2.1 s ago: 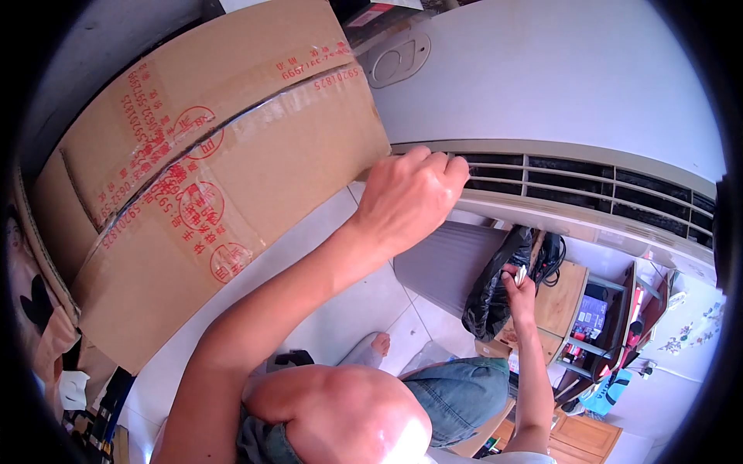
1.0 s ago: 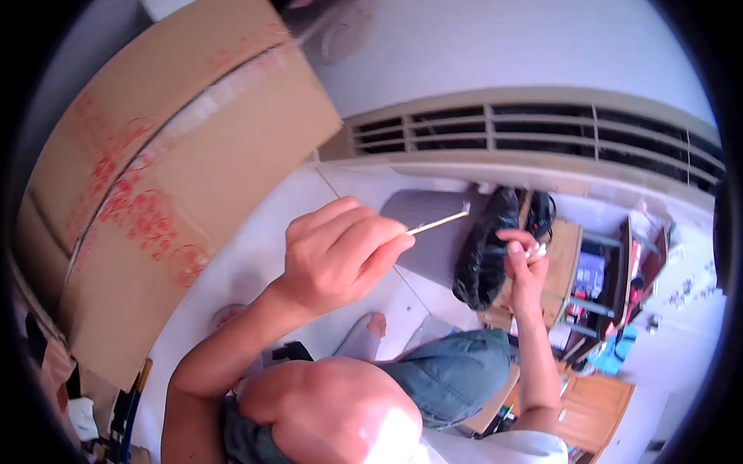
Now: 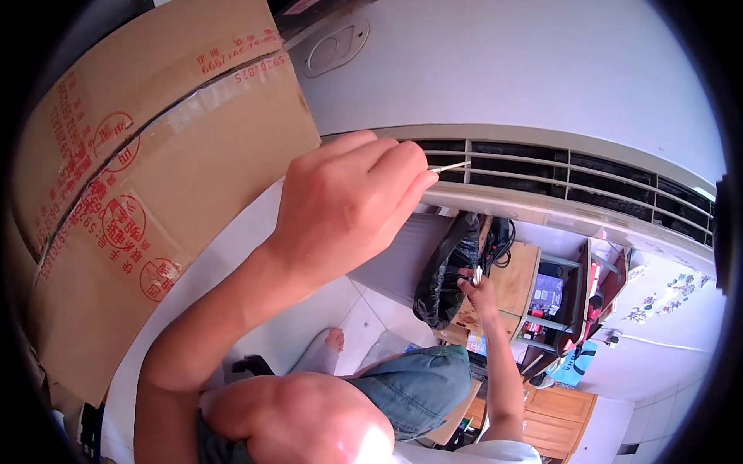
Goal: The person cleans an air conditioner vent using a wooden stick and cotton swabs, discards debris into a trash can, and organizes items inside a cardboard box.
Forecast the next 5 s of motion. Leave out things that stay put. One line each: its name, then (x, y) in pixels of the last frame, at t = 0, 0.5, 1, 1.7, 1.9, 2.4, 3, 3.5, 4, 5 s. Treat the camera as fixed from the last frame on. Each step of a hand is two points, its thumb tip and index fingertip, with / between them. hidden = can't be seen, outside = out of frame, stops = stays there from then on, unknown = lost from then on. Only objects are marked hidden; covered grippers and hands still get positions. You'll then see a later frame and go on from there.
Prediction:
single wooden-stick cotton swab: (448, 167) hidden hidden (477, 153) (480, 147) (523, 157) (529, 154) hidden hidden (513, 207)
left hand: (408, 169)/(405, 176) (382, 162)/(369, 160) (418, 174)/(407, 185) (445, 160)/(434, 167) (458, 144)/(447, 139) (493, 153)/(483, 150) (510, 132)/(497, 125) (484, 135)/(475, 127) (475, 154)/(464, 152) (479, 196)/(462, 192)
right hand: (458, 281)/(460, 271) (459, 272)/(457, 287) (458, 269)/(454, 284) (457, 268)/(453, 283) (456, 266)/(452, 280) (458, 267)/(454, 281) (461, 266)/(456, 281) (462, 265)/(457, 281) (462, 267)/(457, 281) (470, 263)/(461, 273)

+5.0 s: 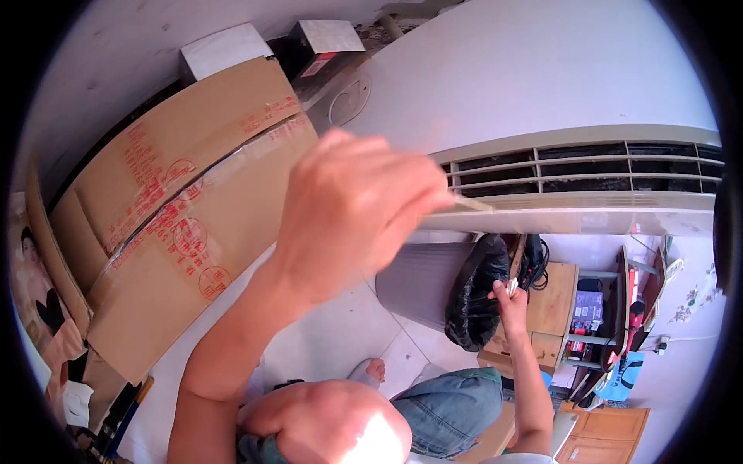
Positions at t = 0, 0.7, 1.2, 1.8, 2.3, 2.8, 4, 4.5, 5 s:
single wooden-stick cotton swab: (470, 203) (551, 191) (552, 193) (553, 195) (545, 183) (601, 187) (531, 198) hidden hidden
bunch of cotton swabs: (512, 287) (536, 301) (533, 308) (533, 303) (533, 301) (534, 302) (534, 290) (510, 301) (513, 296)
left hand: (441, 200)/(425, 198) (520, 189)/(512, 185) (532, 201)/(545, 194) (541, 176)/(536, 167) (523, 161)/(515, 161) (580, 171)/(589, 173) (485, 196)/(508, 188) (530, 157)/(536, 158) (536, 167)/(536, 162)
right hand: (495, 283)/(489, 293) (519, 289)/(509, 313) (519, 294)/(509, 316) (521, 292)/(510, 311) (521, 289)/(510, 310) (521, 291)/(511, 310) (519, 282)/(516, 299) (494, 308)/(499, 294) (499, 301)/(500, 290)

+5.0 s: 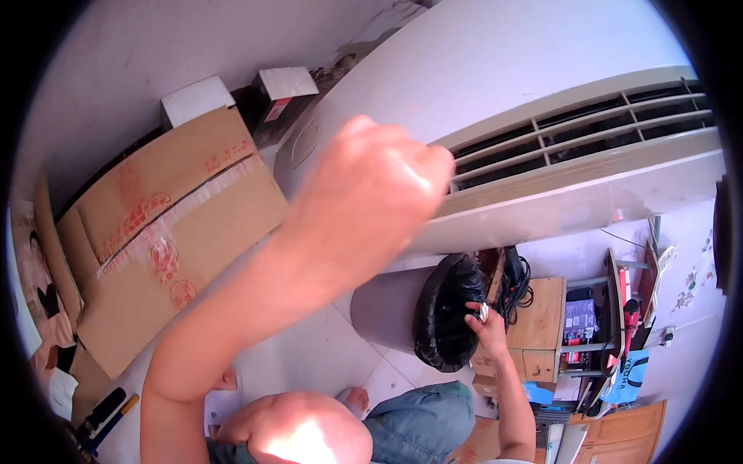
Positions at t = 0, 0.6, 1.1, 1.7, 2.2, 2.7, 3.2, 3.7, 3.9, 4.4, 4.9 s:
single wooden-stick cotton swab: hidden hidden hidden hidden (577, 300) (588, 210) (576, 104) (525, 319) (572, 271) (608, 84) hidden
bunch of cotton swabs: (483, 312) (490, 308) (496, 308) (501, 307) (592, 320) (481, 325) (492, 316) (541, 328) (576, 322) (536, 288) (594, 260)
left hand: (420, 165)/(421, 161) (524, 136)/(521, 133) (544, 101)/(556, 102) (535, 81)/(528, 73) (546, 273)/(562, 278) (504, 91)/(508, 87) (532, 93)/(536, 94) (501, 318)/(509, 311) (533, 262)/(553, 256) (569, 56)/(587, 51) unknown
right hand: (468, 318)/(469, 307) (475, 311)/(476, 300) (479, 311)/(480, 302) (484, 308)/(482, 301) (553, 306)/(543, 285) (467, 339)/(474, 314) (473, 323)/(477, 309) (510, 321)/(496, 317) (551, 309)/(526, 318) (522, 297)/(534, 265) (575, 245)/(617, 222)

